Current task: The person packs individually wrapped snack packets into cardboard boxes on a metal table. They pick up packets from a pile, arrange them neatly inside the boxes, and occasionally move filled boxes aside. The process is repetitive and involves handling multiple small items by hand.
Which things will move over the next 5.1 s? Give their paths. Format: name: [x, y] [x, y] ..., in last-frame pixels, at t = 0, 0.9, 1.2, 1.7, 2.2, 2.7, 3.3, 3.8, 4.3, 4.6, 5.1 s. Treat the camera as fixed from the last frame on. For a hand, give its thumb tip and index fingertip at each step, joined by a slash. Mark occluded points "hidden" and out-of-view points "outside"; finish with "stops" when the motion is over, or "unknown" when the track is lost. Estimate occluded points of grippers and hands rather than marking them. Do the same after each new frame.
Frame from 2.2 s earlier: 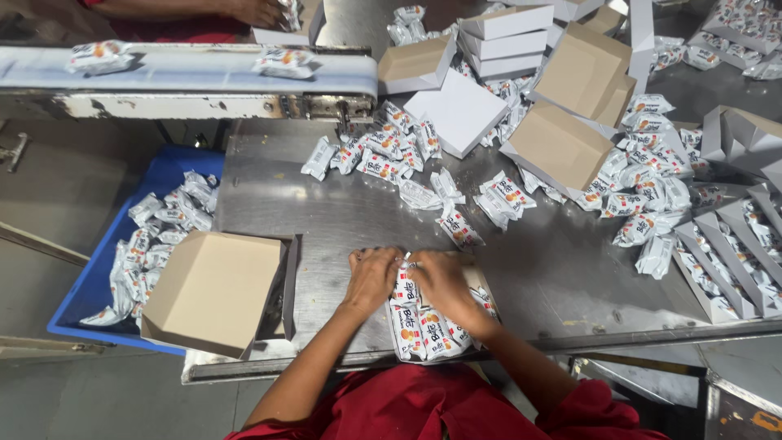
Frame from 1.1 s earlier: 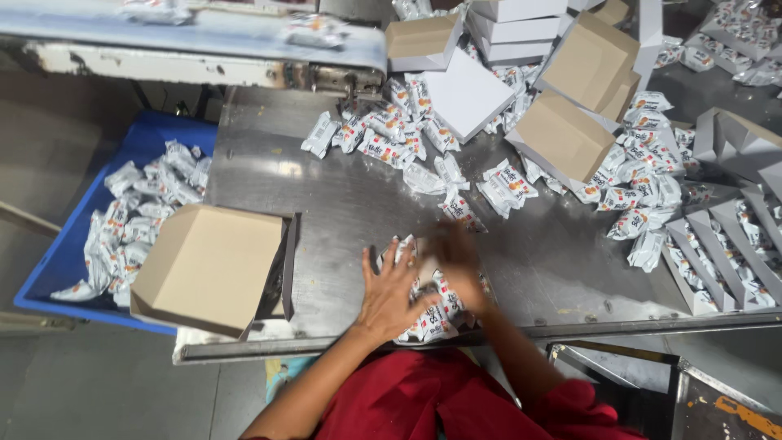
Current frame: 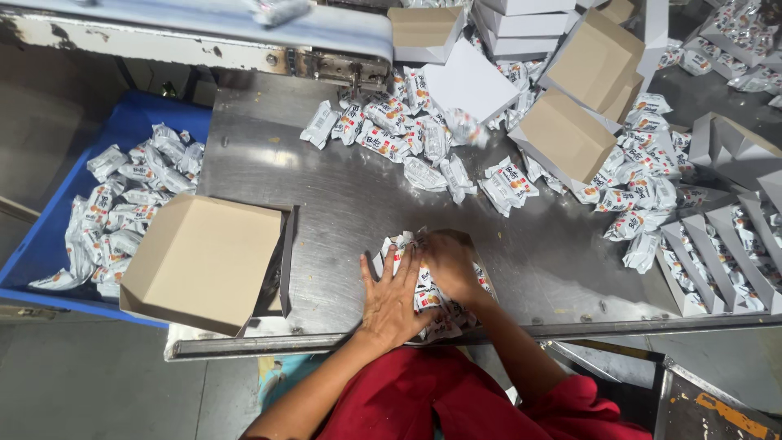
cardboard snack box: [435, 288] [438, 293] [434, 294] [435, 292] [436, 288] [434, 292] [437, 288] [431, 285] [428, 287] [466, 291] [475, 298]
white snack packet: [497, 193] [479, 230] [442, 252] [437, 243] [442, 251] [445, 255] hidden hidden hidden hidden hidden
white snack packet: [513, 181] [513, 181] [513, 181] [513, 181] [513, 181] [473, 234] [458, 246] [452, 244] hidden hidden hidden
left hand: [438, 315]/[415, 248] [455, 317]/[431, 264] [454, 318]/[431, 267] [447, 314]/[427, 269] [451, 310]/[428, 259] [462, 278]/[439, 233] [450, 271]/[435, 239] [454, 304]/[425, 243] [448, 329]/[426, 252] [460, 326]/[437, 257] [450, 312]/[429, 262]
right hand: [423, 248]/[425, 237] [464, 241]/[489, 220] [445, 255]/[447, 231] [430, 248]/[447, 231] [476, 225]/[484, 209] [479, 239]/[475, 225] [450, 247]/[459, 231] [444, 247]/[457, 223] [433, 274]/[443, 242] [475, 271]/[483, 242] [488, 292]/[507, 261]

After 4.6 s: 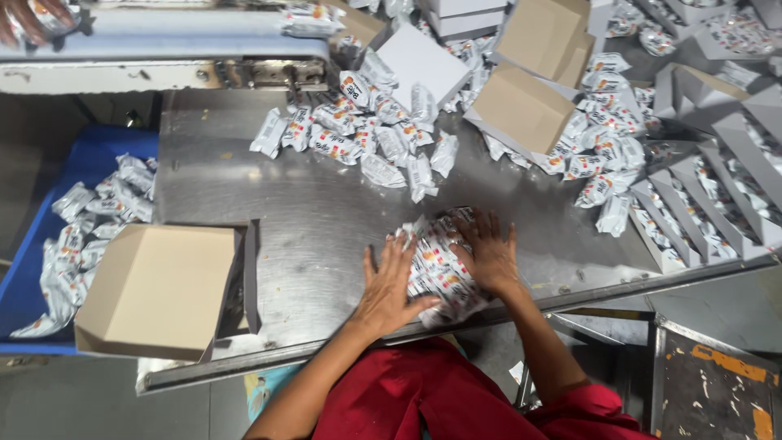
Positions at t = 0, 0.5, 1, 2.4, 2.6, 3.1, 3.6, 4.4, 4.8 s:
cardboard snack box: [442, 268] [454, 274] [558, 246] [566, 251] stops
cardboard snack box: [520, 114] [520, 114] [520, 114] [408, 234] [395, 279] [393, 276] [393, 276] [374, 267] [371, 262]
white snack packet: hidden hidden hidden [387, 183] [387, 183] [388, 186] [338, 187] [356, 280] [354, 281]
pair of white snack packets: hidden hidden hidden [532, 158] [532, 158] [470, 183] [474, 197] [469, 195] [456, 191]
left hand: [439, 303]/[409, 238] [429, 291]/[404, 244] [455, 282]/[444, 236] [384, 234]/[342, 218] [366, 266]/[335, 243] [392, 203]/[394, 176] [346, 194]/[320, 181] [347, 297]/[367, 271] [377, 302]/[372, 273]
right hand: [451, 247]/[457, 217] [467, 266]/[482, 233] [582, 228]/[595, 220] [407, 272]/[410, 260] [468, 170]/[485, 161] [438, 203]/[464, 165] [392, 232]/[390, 207] [448, 206]/[470, 182] [445, 211]/[462, 179]

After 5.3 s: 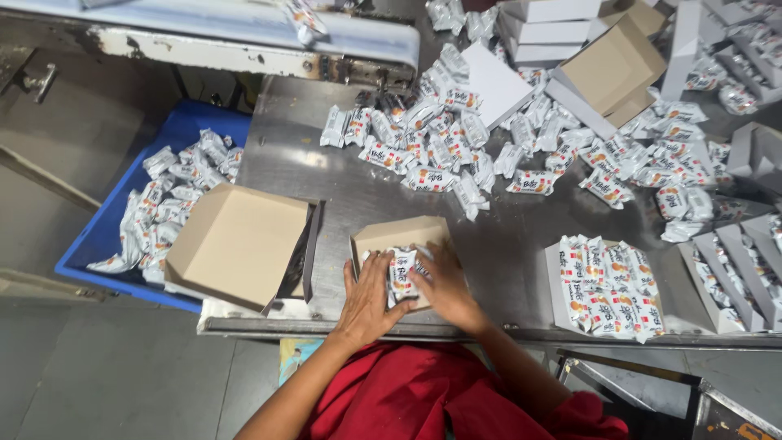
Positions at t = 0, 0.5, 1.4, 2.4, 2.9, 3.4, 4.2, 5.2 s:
cardboard snack box: [406, 265] [402, 269] [406, 276] [406, 276] [399, 278] [401, 281] [400, 278] [395, 274]
white snack packet: [376, 269] [371, 274] [368, 303] [368, 303] [368, 303] [368, 303] [368, 303] hidden
pair of white snack packets: [411, 271] [413, 274] [406, 294] stops
white snack packet: [429, 180] [429, 180] [429, 180] [373, 230] [375, 238] [383, 246] [380, 249] [370, 243]
white snack packet: [469, 196] [469, 196] [463, 189] [443, 247] [437, 287] [438, 291] [438, 289] hidden
left hand: [410, 299]/[388, 252] [413, 295]/[392, 261] [425, 230]/[414, 197] [388, 242]/[359, 220] [383, 250]/[367, 216] [382, 249]/[373, 234] [387, 237]/[378, 222] [369, 230]/[365, 228]
right hand: [410, 274]/[417, 249] [421, 272]/[431, 250] [454, 196]/[463, 174] [431, 256]/[449, 236] [420, 273]/[435, 265] [424, 273]/[437, 265] [421, 271]/[435, 266] [377, 166]/[392, 139]

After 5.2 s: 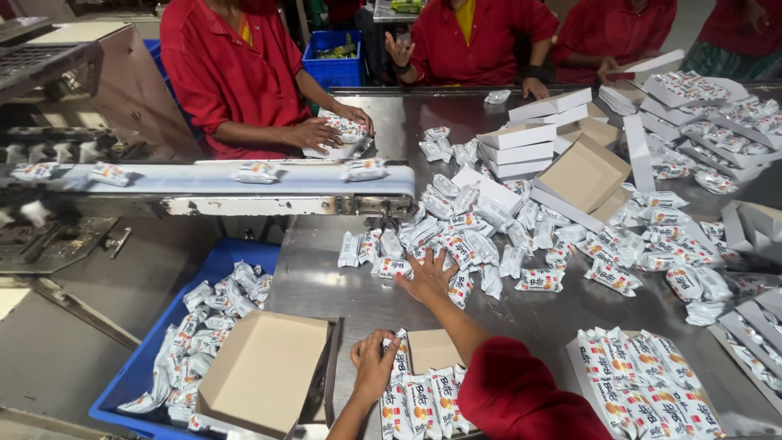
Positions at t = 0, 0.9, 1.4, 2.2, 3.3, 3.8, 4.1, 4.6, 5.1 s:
cardboard snack box: [425, 385] [441, 393] [438, 391] [445, 386] [439, 385] [443, 386] stops
white snack packet: [395, 269] [460, 308] [435, 335] [425, 349] [428, 343] [426, 349] [426, 350] hidden hidden
white snack packet: hidden hidden [499, 305] [499, 305] [449, 337] [452, 348] [452, 348] hidden hidden
white snack packet: hidden [535, 323] [535, 323] [535, 323] [535, 323] [526, 327] [513, 321] [474, 334] [474, 332]
left hand: [395, 341]/[391, 339] [409, 349]/[405, 343] [413, 347]/[409, 343] [410, 348]/[416, 338] [445, 381]/[425, 343] [440, 380]/[423, 343] [443, 379]/[423, 342] [469, 373]/[449, 334] [462, 376]/[442, 327]
right hand: [396, 279]/[407, 253] [456, 325]/[456, 296] [423, 348]/[438, 320] [416, 343]/[429, 331] [445, 358]/[445, 336] [481, 333]/[488, 311] [503, 339]/[515, 316] [460, 345]/[477, 324] [456, 353]/[477, 325]

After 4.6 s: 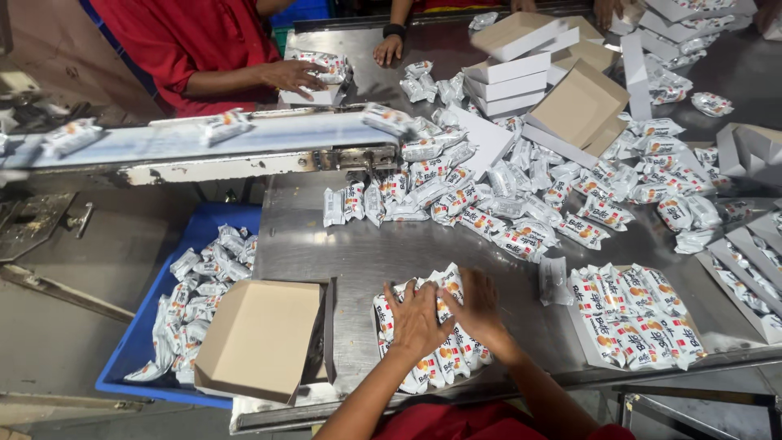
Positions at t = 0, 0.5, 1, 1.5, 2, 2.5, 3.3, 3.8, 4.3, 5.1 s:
cardboard snack box: [433, 330] [430, 330] [424, 336] [420, 345] [412, 347] [409, 343] [434, 317] [465, 332] [476, 335] [488, 335]
white snack packet: [450, 287] [448, 286] [443, 294] [432, 305] [424, 308] [416, 306] hidden hidden hidden hidden
left hand: [452, 320]/[431, 285] [446, 323]/[424, 278] [438, 328]/[428, 294] [436, 331]/[425, 297] [429, 336]/[415, 302] [424, 335]/[415, 302] [397, 322]/[384, 292] [439, 314]/[431, 299] [435, 317]/[434, 299] [443, 333]/[416, 313]
right hand: [444, 293]/[460, 271] [440, 302]/[459, 272] [443, 300]/[456, 273] [439, 299]/[449, 286] [434, 304]/[449, 290] [429, 309]/[437, 289] [437, 286]/[446, 252] [441, 318]/[445, 289] [442, 315]/[449, 297] [514, 326]/[520, 308]

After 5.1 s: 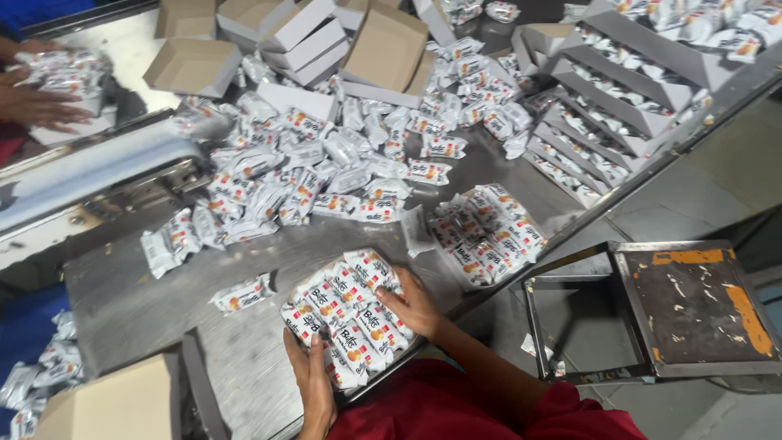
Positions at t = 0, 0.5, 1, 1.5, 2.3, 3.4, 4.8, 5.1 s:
cardboard snack box: [485, 236] [485, 236] [491, 235] [488, 221] [518, 207] [530, 189] stops
cardboard snack box: [351, 320] [494, 228] [487, 221] [484, 207] [517, 188] [533, 173] stops
empty cardboard box: [385, 53] [385, 53] [385, 53] [385, 53] [385, 53] [385, 53] [365, 26] [400, 32]
white snack packet: [242, 295] [242, 295] [242, 295] [242, 295] [242, 295] [219, 308] [255, 293] [255, 293]
left hand: [316, 335]/[290, 324] [461, 245]/[431, 231] [464, 247]/[444, 237] [445, 201]/[423, 201] [492, 231]/[468, 205] [270, 331]/[233, 316] [290, 314]/[257, 302] [294, 313]/[263, 299]
right hand: [381, 294]/[385, 271] [525, 200]/[529, 192] [540, 209]/[532, 206] [566, 212]/[565, 201] [575, 201]/[601, 200] [191, 329]/[173, 304] [337, 56]/[343, 42] [391, 52]/[393, 56]

